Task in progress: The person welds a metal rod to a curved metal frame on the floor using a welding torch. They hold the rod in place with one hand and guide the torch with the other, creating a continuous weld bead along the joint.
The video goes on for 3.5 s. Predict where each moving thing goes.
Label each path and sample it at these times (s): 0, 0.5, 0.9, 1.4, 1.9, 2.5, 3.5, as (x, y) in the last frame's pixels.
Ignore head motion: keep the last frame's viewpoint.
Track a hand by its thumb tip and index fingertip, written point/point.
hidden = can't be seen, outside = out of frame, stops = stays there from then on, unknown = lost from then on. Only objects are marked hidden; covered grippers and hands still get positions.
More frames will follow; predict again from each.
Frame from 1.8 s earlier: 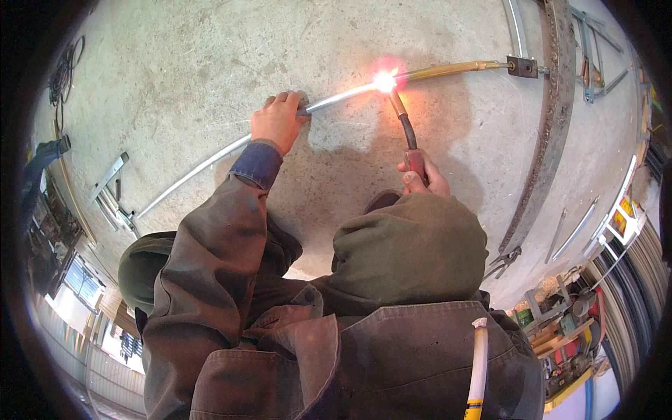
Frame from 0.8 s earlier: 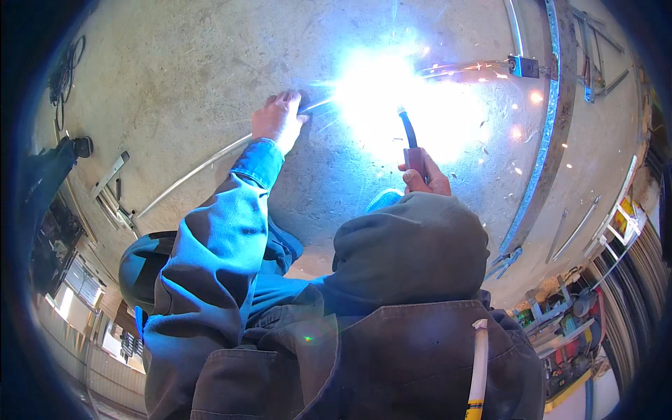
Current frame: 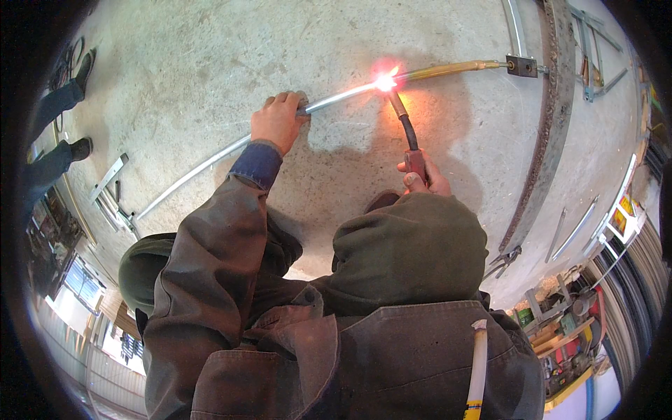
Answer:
welding torch with red handle: (410, 132) (418, 134) (420, 135) (422, 137) (427, 135) (446, 129) (415, 139)
right hand: (404, 172)/(416, 153) (411, 170)/(414, 154) (413, 173)/(415, 154) (415, 176)/(416, 155) (419, 176)/(419, 155) (432, 169)/(436, 147) (412, 177)/(415, 158)

